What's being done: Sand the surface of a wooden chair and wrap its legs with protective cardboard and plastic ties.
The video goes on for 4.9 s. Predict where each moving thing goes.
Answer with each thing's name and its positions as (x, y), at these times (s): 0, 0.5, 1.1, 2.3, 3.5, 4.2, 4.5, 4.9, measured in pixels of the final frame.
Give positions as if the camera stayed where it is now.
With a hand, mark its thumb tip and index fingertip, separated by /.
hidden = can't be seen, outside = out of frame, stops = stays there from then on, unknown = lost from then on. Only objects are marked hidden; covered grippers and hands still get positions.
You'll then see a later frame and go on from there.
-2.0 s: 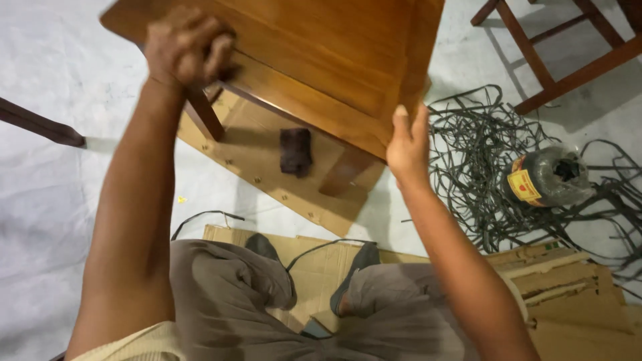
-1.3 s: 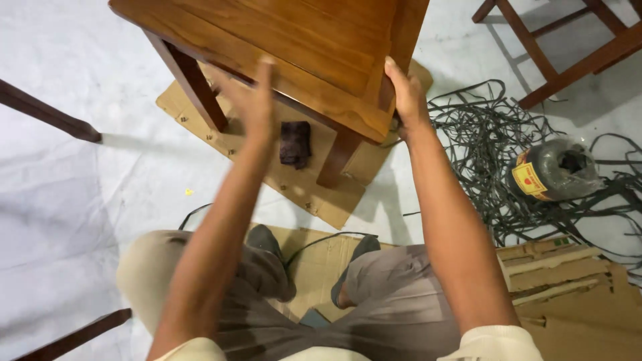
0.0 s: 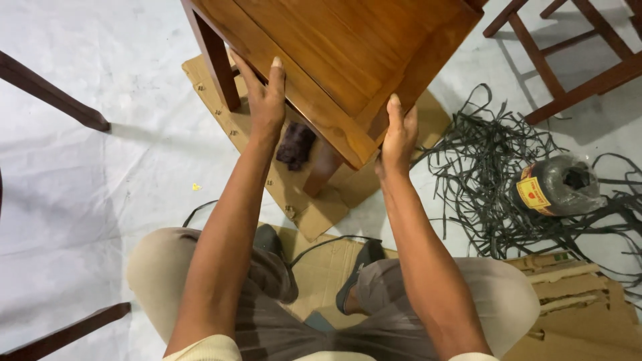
polished wooden chair: (341, 60) (329, 93) stops
folded cardboard strip: (562, 274) (562, 274) (562, 274) (562, 274) (533, 345) (442, 255) (419, 240) (333, 219)
black plastic tie: (329, 241) (329, 241) (378, 252) (378, 264) (380, 261) (338, 264) (321, 265) (321, 265)
left hand: (277, 62)/(232, 45) (272, 126)/(268, 112) (364, 245)/(361, 238) (385, 282)/(385, 269) (405, 272)/(404, 265) (422, 255)/(429, 252) (388, 248)/(400, 245) (316, 227)/(320, 221)
right hand: (396, 98)/(395, 86) (398, 140)/(390, 147) (388, 258)/(392, 254) (457, 314)/(465, 320) (454, 315)/(453, 308) (373, 291)/(369, 288) (383, 267)/(387, 253) (334, 230)/(340, 216)

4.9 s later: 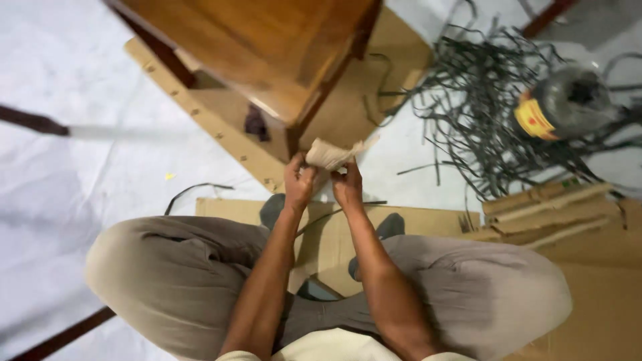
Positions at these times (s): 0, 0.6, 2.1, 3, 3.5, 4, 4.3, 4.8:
folded cardboard strip: (329, 156) (289, 135) (298, 135) stops
black plastic tie: (333, 213) (333, 213) (357, 201) (350, 204) (366, 202) (356, 207) stops
left hand: (314, 168)/(318, 162) (279, 153)/(270, 142) (340, 194)/(339, 189) (333, 184)/(339, 181) (349, 219)/(355, 218) (346, 216)/(347, 190) stops
right hand: (334, 171)/(337, 157) (299, 158)/(311, 138) (396, 174)/(412, 169) (338, 192)/(336, 204) (394, 168)/(394, 169) (440, 138)/(469, 129) (450, 96)/(474, 83) (422, 69)/(444, 43)

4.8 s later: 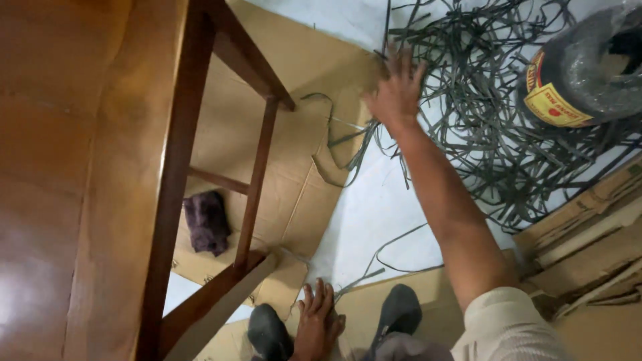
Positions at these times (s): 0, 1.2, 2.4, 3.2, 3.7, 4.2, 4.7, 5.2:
folded cardboard strip: (221, 306) (221, 306) (221, 306) (221, 306) (221, 306) (199, 293) (211, 281) (211, 301)
short black plastic tie: (330, 180) (330, 180) (330, 180) (312, 264) (272, 274) (325, 215) (279, 247) (239, 307)
tangled pile of black plastic ties: (471, 105) (434, 187) (459, 244) stops
left hand: (341, 321)/(329, 285) (337, 312)/(325, 279) (335, 312)/(322, 278) (302, 281)/(294, 270) (278, 307)/(290, 299) (229, 329)/(203, 326) (225, 295)/(150, 285) (242, 320)/(202, 267)
right hand: (362, 93)/(377, 51) (413, 153)/(430, 137) (348, 239)/(334, 224) (302, 262)/(304, 253) (267, 300)/(260, 286) (306, 234)/(309, 235) (246, 255)/(242, 257) (212, 346)/(188, 323)

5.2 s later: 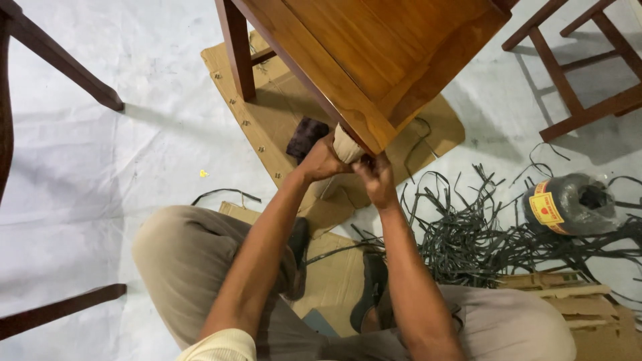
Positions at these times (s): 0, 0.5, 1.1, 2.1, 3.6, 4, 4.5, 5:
short black plastic tie: (361, 162) (352, 163) (320, 138) (330, 168) (345, 169) stops
left hand: (359, 169)/(354, 132) (353, 175)/(335, 123) (326, 144)/(331, 147) (327, 172)/(332, 163) (349, 198)/(349, 189) (342, 179)/(341, 178) (340, 194)/(337, 192) (334, 182)/(331, 182)
right hand: (359, 159)/(360, 139) (333, 164)/(342, 134) (336, 162)/(341, 132) (338, 164)/(363, 146) (349, 173)/(351, 173) (351, 173)/(352, 173) (354, 178)/(352, 173) (353, 180)/(349, 169)

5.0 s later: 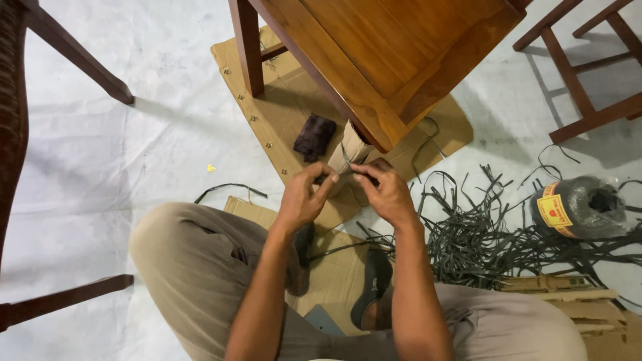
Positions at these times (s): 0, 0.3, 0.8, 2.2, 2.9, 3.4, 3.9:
short black plastic tie: (348, 165) (344, 164) (350, 160) (348, 165) (352, 157) (355, 159) (360, 156)
left hand: (338, 179)/(335, 179) (324, 158)/(332, 156) (344, 161)/(346, 161) (341, 168)/(335, 169) (335, 161)/(334, 160) (339, 174)/(345, 166) (340, 161)/(347, 155)
right hand: (356, 177)/(353, 166) (355, 171)/(353, 165) (354, 167)/(357, 166) (358, 171)/(360, 167) (375, 160)/(374, 157) (368, 163)/(374, 166) (379, 155)/(384, 158)

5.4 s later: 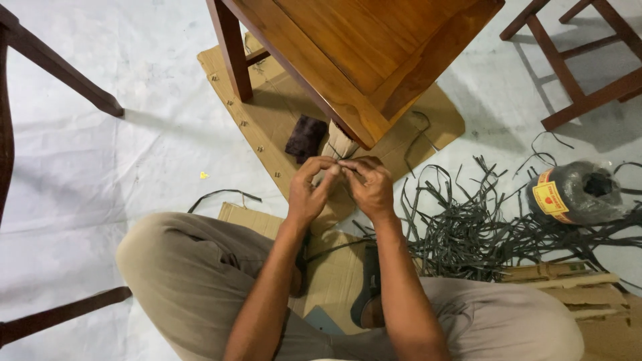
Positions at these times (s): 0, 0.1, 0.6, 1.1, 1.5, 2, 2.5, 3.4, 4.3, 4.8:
left hand: (333, 168)/(334, 166) (324, 161)/(334, 162) (341, 158)/(342, 160) (342, 157)/(340, 157) (342, 157)/(340, 157) (343, 158)/(342, 159) (342, 159)/(341, 160) (337, 160)/(334, 158) (331, 154)/(330, 157) (330, 141)/(333, 146)
right hand: (343, 170)/(341, 162) (343, 169)/(342, 162) (346, 168)/(349, 164) (353, 163)/(359, 161) (349, 164)/(351, 160) (350, 164)/(352, 160) (347, 169)/(349, 163) (345, 168)/(342, 164) (340, 169)/(340, 164) (345, 174)/(348, 169)

